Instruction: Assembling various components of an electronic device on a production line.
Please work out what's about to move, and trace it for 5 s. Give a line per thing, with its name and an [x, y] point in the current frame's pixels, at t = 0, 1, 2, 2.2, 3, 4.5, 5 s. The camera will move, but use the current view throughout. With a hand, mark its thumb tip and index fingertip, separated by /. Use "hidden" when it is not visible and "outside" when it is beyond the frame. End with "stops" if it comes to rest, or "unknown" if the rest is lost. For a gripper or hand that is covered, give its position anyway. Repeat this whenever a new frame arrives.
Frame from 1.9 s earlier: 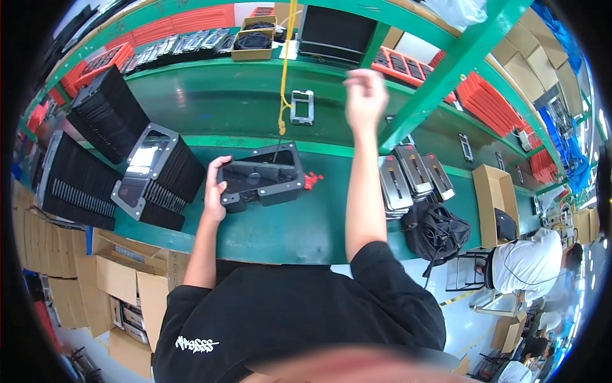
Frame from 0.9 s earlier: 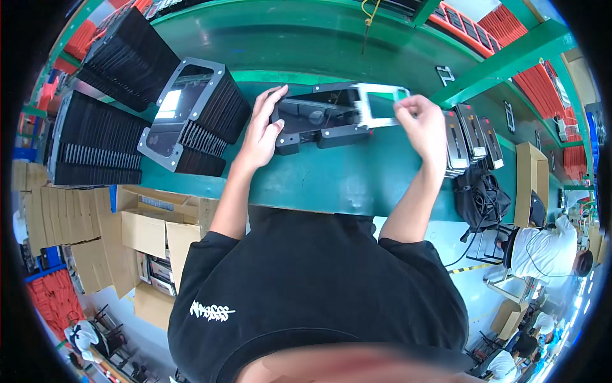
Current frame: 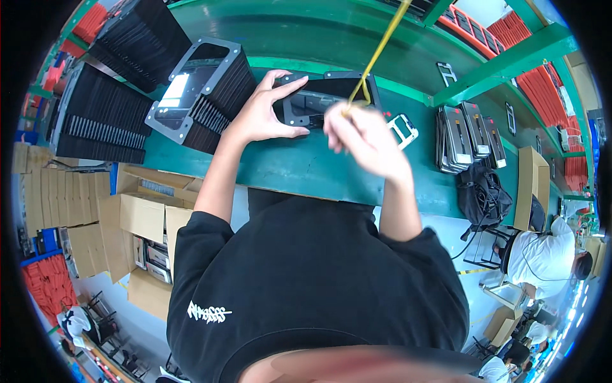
black tray with phone screen: [323, 99] [185, 80] [190, 79] stops
silver phone frame: [400, 133] [400, 133] [353, 160] [334, 93] [367, 104] stops
phone screen panel: [457, 134] [457, 134] [457, 134] [457, 134] [457, 134] [322, 140] [317, 120]
thin tool on yellow cord: [344, 113] [429, 120] outside stops
left hand: [301, 133]/[308, 81] [204, 121]/[169, 83] [300, 135]/[283, 61] [301, 138]/[281, 65] [304, 124]/[299, 100] [326, 169]/[328, 128] [278, 114]/[330, 113]
right hand: [331, 115]/[330, 129] [424, 124]/[414, 128] [371, 150]/[377, 145] [349, 98]/[359, 97] [395, 108]/[404, 103] [394, 107]/[395, 112] [341, 151]/[327, 132]

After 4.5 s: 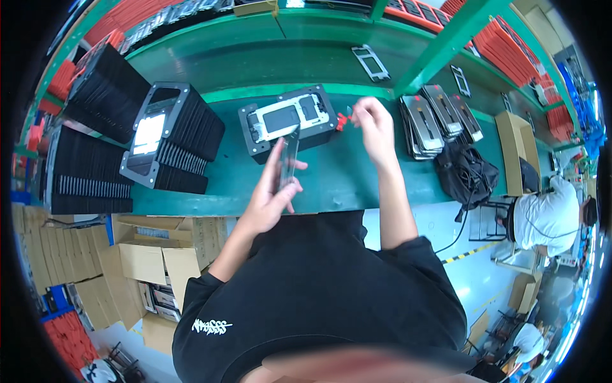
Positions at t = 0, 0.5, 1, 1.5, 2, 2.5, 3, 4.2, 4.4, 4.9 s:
phone screen panel: [289, 161] [277, 144] [281, 109] [301, 106] [297, 110] [297, 113] [289, 117] stops
thin tool on yellow cord: [275, 13] [275, 13] [275, 13] [275, 13] [275, 13] [275, 13] [275, 13] [303, 161] [296, 168] [294, 156]
left hand: [295, 189]/[290, 149] [238, 148]/[287, 135] [277, 131]/[264, 93] [297, 124]/[287, 90] [292, 135]/[284, 98] [286, 131]/[277, 93] [260, 139]/[256, 112] [268, 158]/[271, 120] stops
right hand: [350, 112]/[353, 117] [301, 170]/[284, 155] [341, 99]/[334, 94] [332, 98]/[327, 91] [325, 112]/[324, 98] [324, 115]/[324, 98] [329, 109]/[325, 86] [302, 161]/[301, 172] [298, 169]/[297, 178] [300, 155]/[295, 164]

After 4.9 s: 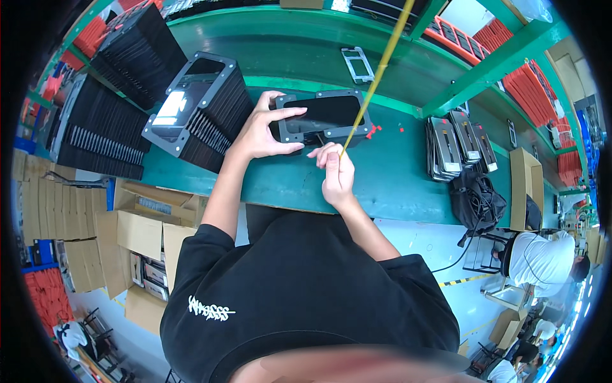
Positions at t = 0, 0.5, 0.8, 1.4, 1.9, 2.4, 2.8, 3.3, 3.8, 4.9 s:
black plastic tray: [322, 115] [193, 91] [190, 99] stops
silver phone frame: [358, 64] [358, 64] [358, 64] [346, 61] [316, 118] [323, 117] stops
phone screen panel: [323, 112] [197, 86] [188, 96] stops
phone screen panel: [445, 145] [445, 145] [445, 145] [445, 145] [445, 145] [445, 145] [446, 142] [444, 143] [340, 161] [317, 146]
thin tool on yellow cord: [328, 151] [415, 130] [379, 80] stops
left hand: [296, 145]/[304, 111] [202, 136]/[180, 95] [185, 146]/[162, 111] [190, 146]/[167, 104] [297, 168]/[289, 147] [312, 144]/[301, 121] [286, 183]/[288, 169] [335, 191]/[341, 181] [343, 193]/[334, 139] [286, 144]/[324, 138]
right hand: [331, 152]/[323, 160] [420, 124]/[411, 120] [406, 93]/[406, 78] [353, 54]/[356, 52] [334, 114]/[345, 117] [342, 126]/[348, 124] [437, 156]/[446, 148] [440, 157]/[443, 150] [346, 167]/[348, 152] [336, 189]/[319, 173]

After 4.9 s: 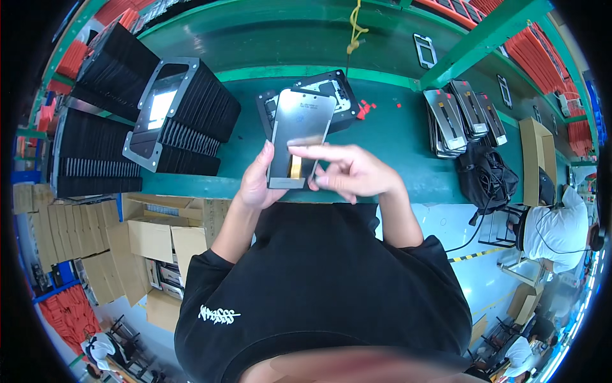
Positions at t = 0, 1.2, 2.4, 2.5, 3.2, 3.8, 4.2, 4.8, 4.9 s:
black plastic tray: [330, 101] [330, 101] [330, 101] [330, 101] [299, 104] [150, 102] [155, 111] [161, 107] [161, 109]
phone screen panel: [299, 137] [318, 92] [309, 103] [309, 103] [309, 101] [170, 101] [160, 108] stops
thin tool on yellow cord: [350, 50] [350, 50] [350, 50] [345, 62] [309, 145] [406, 91] [420, 33] stops
left hand: [266, 139]/[308, 126] [313, 117]/[304, 78] [278, 132]/[274, 103] [278, 133]/[275, 103] [283, 142]/[284, 98] [184, 160]/[151, 117] [167, 156]/[140, 127] stops
right hand: [324, 181]/[305, 165] [346, 94]/[346, 80] [363, 59]/[355, 50] [353, 61]/[343, 56] [315, 141]/[310, 147] [405, 93]/[400, 81] unknown

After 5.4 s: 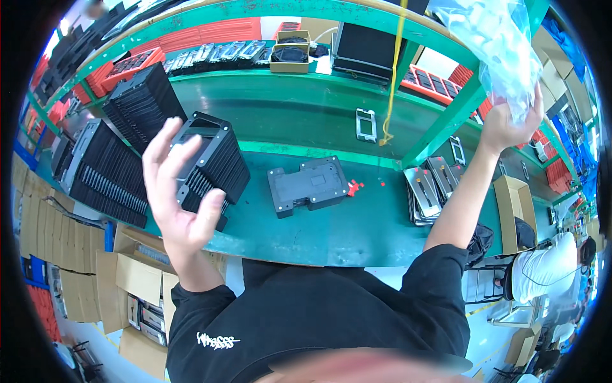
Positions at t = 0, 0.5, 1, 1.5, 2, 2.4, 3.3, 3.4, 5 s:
clear plastic bag: [492, 46] [538, 42] [457, 83] [102, 129] [142, 2] [145, 3] [135, 4] [142, 6] outside
left hand: [224, 186]/[192, 136] [261, 192]/[248, 147] [263, 255]/[183, 115] [101, 126]/[111, 92] outside outside [113, 11]/[114, 4] [120, 19]/[124, 10] unknown
right hand: [513, 93]/[536, 84] [551, 63]/[568, 67] [532, 155]/[554, 167] [151, 162]/[107, 106] [394, 233]/[405, 199] [433, 227]/[435, 214] [411, 238]/[407, 231] [407, 239]/[403, 231] [390, 179]/[387, 174]

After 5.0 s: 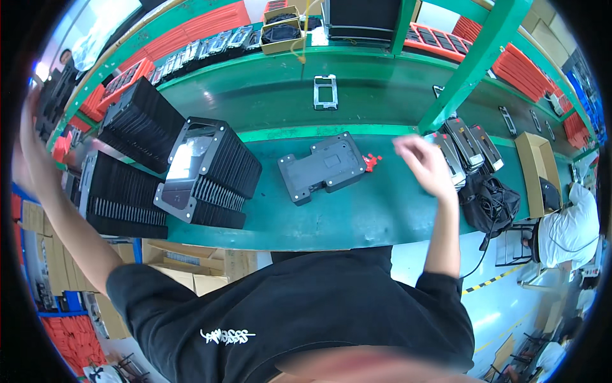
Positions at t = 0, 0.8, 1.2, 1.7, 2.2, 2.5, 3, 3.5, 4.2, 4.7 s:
silver phone frame: [325, 92] [318, 94] [319, 174] [337, 178] stops
phone screen panel: [447, 158] [447, 158] [447, 158] [447, 158] [445, 164] [357, 218] [349, 224] [315, 204] [338, 201] [317, 169]
right hand: [408, 152]/[403, 146] [333, 92]/[339, 90] [330, 157]/[337, 154] [375, 162]/[378, 152] [425, 180]/[427, 165] [365, 221]/[360, 203] [361, 206]/[357, 203] [385, 159]/[389, 161] [362, 237]/[339, 225] [381, 146]/[373, 138]

